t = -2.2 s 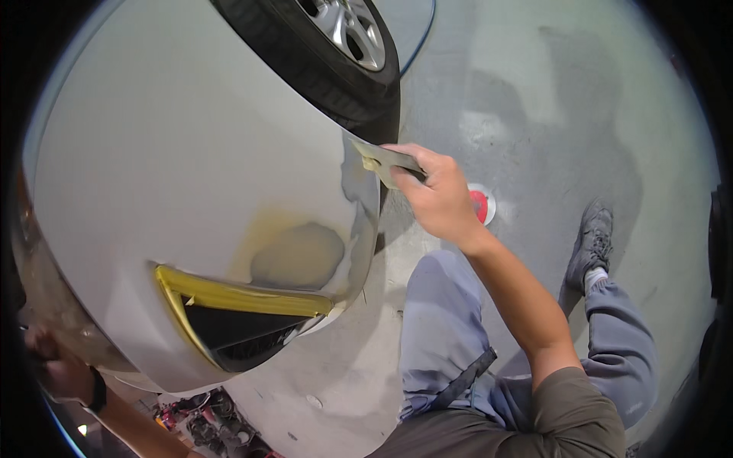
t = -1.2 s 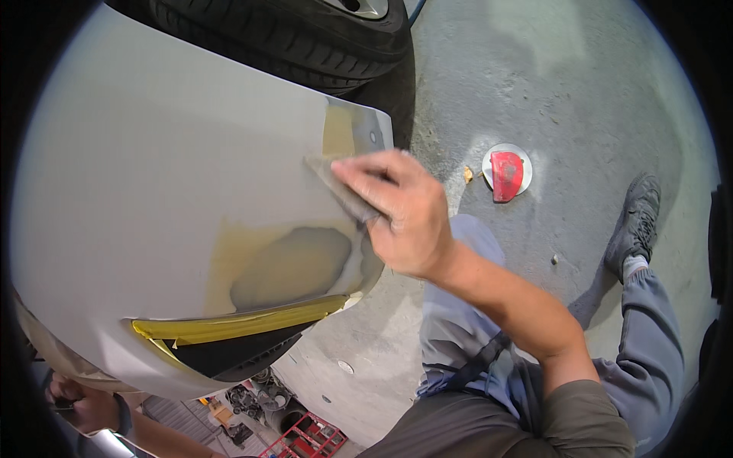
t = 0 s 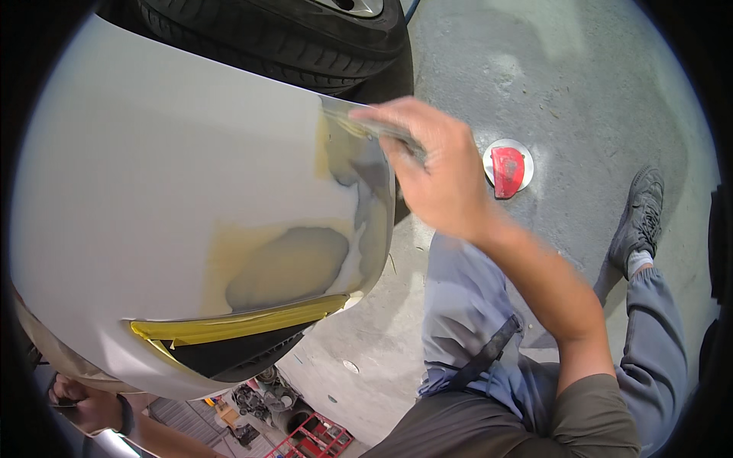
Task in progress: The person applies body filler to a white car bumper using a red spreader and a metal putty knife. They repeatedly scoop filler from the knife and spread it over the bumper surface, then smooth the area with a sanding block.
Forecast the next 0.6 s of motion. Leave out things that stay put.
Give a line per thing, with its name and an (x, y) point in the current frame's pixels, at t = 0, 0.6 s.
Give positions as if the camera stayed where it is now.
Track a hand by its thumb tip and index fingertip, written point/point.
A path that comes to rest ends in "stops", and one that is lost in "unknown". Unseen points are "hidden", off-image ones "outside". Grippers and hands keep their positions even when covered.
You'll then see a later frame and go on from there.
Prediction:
grey-green filler spreader: (372, 127) (337, 180)
right hand: (384, 145)/(350, 125) (365, 191)/(326, 167)

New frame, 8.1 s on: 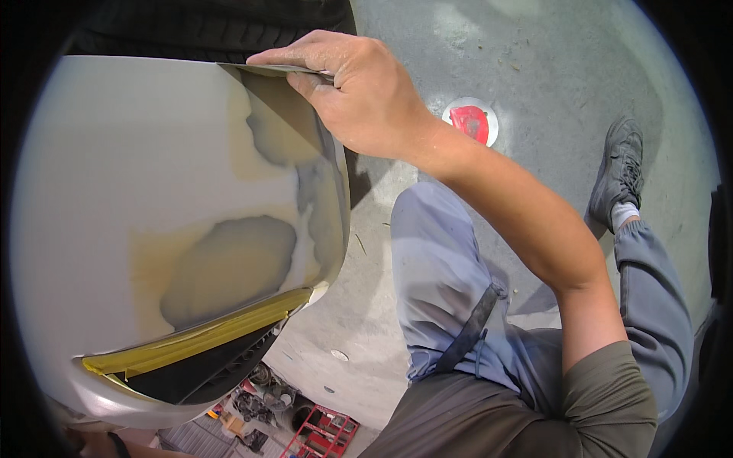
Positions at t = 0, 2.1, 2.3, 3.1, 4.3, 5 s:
grey-green filler spreader: (278, 71) (379, 53) (384, 18) (416, 206) (402, 92) (218, 91)
metal putty knife: hidden hidden hidden (397, 107) (398, 143) (426, 154)
right hand: (296, 76)/(256, 66) (380, 83)/(358, 51) (390, 29)/(375, 5) (462, 224)/(424, 248) (429, 110)/(392, 116) (251, 115)/(219, 137)

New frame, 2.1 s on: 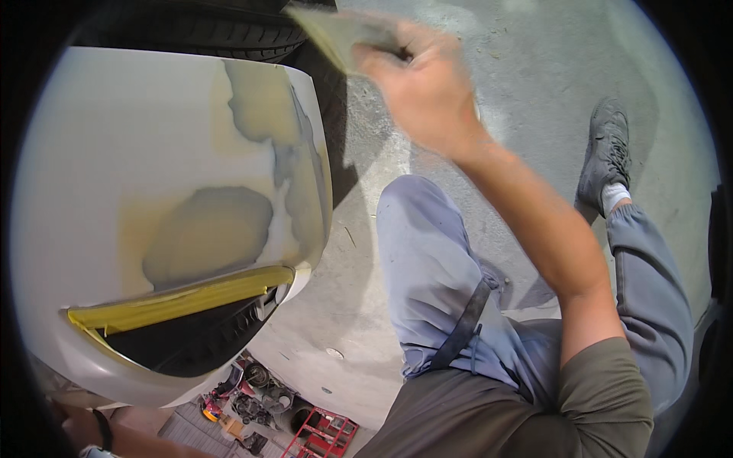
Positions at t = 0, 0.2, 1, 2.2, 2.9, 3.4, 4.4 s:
grey-green filler spreader: (341, 37) (347, 5) (383, 181) (372, 77) (194, 85) (185, 94) (182, 96)
metal putty knife: hidden hidden (368, 93) (377, 134) (406, 145) (415, 134) (427, 123)
right hand: (344, 65)/(322, 37) (352, 14)/outside (433, 196)/(392, 222) (400, 92)/(363, 101) (225, 107)/(195, 128) (221, 110)/(192, 131) (220, 120)/(189, 141)

